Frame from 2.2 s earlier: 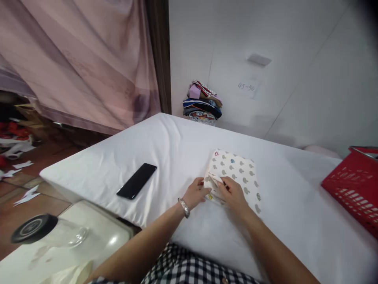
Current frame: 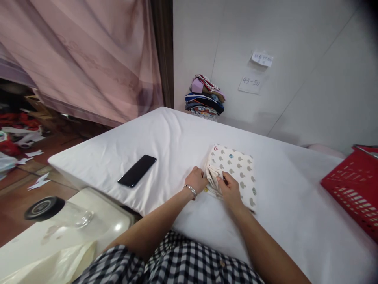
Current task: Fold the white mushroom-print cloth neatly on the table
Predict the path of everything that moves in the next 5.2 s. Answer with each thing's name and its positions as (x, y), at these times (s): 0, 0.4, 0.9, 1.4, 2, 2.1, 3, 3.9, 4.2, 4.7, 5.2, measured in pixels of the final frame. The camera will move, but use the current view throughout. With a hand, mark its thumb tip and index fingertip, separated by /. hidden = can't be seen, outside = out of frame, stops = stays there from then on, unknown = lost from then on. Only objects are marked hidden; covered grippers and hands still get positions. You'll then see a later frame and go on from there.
white mushroom-print cloth: (233, 173) (233, 172) (232, 172) (232, 172) (230, 171) (229, 171) (226, 178) (229, 175) (228, 174) (229, 172) (230, 172)
left hand: (206, 178)/(204, 179) (207, 178)/(203, 180) (211, 180)/(204, 169) (209, 179)/(205, 171) (207, 177)/(202, 172) (206, 178)/(202, 173) (204, 179)/(204, 173) (204, 178)/(203, 173) (203, 179)/(203, 174) (202, 175)/(199, 168) (218, 175)/(217, 166)
right hand: (220, 178)/(218, 179) (216, 181)/(211, 176) (216, 180)/(216, 169) (216, 181)/(209, 174) (210, 187)/(203, 179) (210, 185)/(205, 178) (215, 152)/(219, 147) (235, 161)/(239, 156) (227, 168)/(228, 160) (218, 182)/(219, 172) (221, 186)/(220, 176)

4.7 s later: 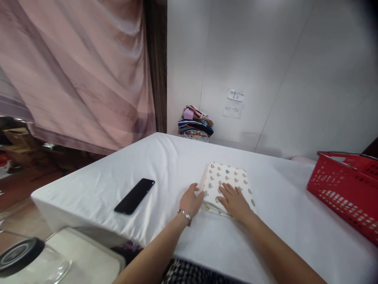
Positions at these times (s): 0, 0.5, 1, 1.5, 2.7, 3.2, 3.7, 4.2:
left hand: (203, 192)/(199, 185) (218, 190)/(216, 182) (223, 176)/(217, 168) (213, 174)/(206, 170) (214, 174)/(203, 170) (216, 186)/(204, 176) unknown
right hand: (219, 197)/(219, 187) (222, 200)/(220, 191) (235, 193)/(237, 185) (247, 187)/(251, 183) (246, 186)/(249, 179) (238, 194)/(239, 185) (227, 200)/(224, 191) (216, 191)/(212, 184)

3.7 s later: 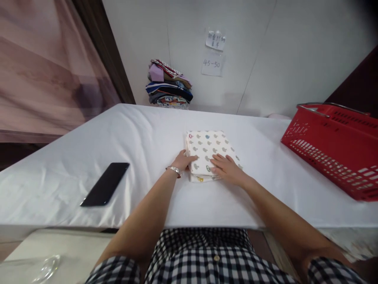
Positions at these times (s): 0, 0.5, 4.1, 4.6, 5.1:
white mushroom-print cloth: (210, 153) (209, 151) (216, 158) (214, 154) (213, 155)
right hand: (212, 168)/(208, 160) (200, 162)/(195, 156) unknown

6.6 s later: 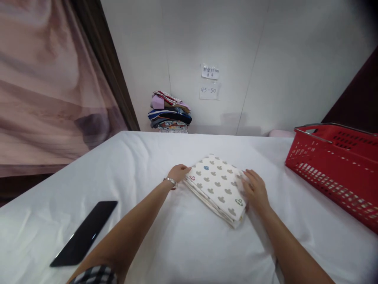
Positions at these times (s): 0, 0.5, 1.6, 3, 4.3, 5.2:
white mushroom-print cloth: (219, 185) (221, 184) (226, 183) (221, 183) (222, 186) (231, 185)
left hand: (191, 169)/(189, 171) (190, 171)/(188, 175) (207, 179)/(204, 169) (198, 187)/(201, 188) (203, 184)/(201, 175) (204, 186)/(194, 172)
right hand: (243, 182)/(242, 174) (228, 204)/(221, 196) (224, 226)/(213, 211) (217, 213)/(209, 208) (233, 175)/(236, 170) (250, 179)/(249, 179)

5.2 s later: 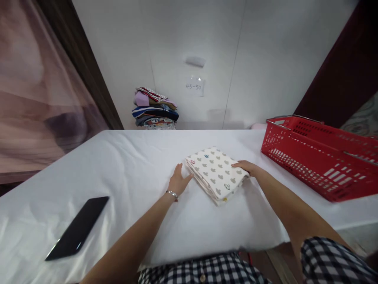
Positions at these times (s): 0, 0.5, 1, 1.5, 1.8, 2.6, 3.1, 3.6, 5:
left hand: (192, 174)/(182, 164) (217, 202)/(221, 189) (219, 203)/(224, 196) (221, 208)/(225, 203) (203, 184)/(205, 182) unknown
right hand: (231, 166)/(231, 166) (234, 167)/(235, 165) (237, 169)/(238, 165) (218, 178)/(216, 167) (211, 174)/(211, 170) (205, 175)/(204, 178) (204, 180)/(202, 182) (199, 174)/(199, 176) (211, 150)/(213, 150)

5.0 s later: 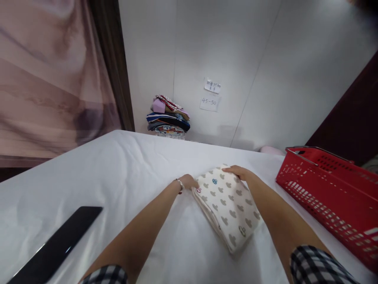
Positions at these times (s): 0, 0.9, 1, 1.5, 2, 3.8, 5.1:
white mushroom-print cloth: (228, 204) (197, 185) (197, 188) (197, 198) (195, 199) (197, 198) (198, 195)
left hand: (198, 187)/(195, 185) (175, 205)/(186, 199) (172, 216)/(182, 210) (168, 231)/(181, 223) (173, 229)/(179, 227) (172, 215)/(172, 218) (180, 187)/(172, 187)
right hand: (223, 170)/(224, 171) (223, 198)/(218, 191) (223, 207)/(218, 200) (224, 201)/(215, 192) (189, 184)/(189, 175) (212, 182)/(217, 181) (212, 180)/(215, 183)

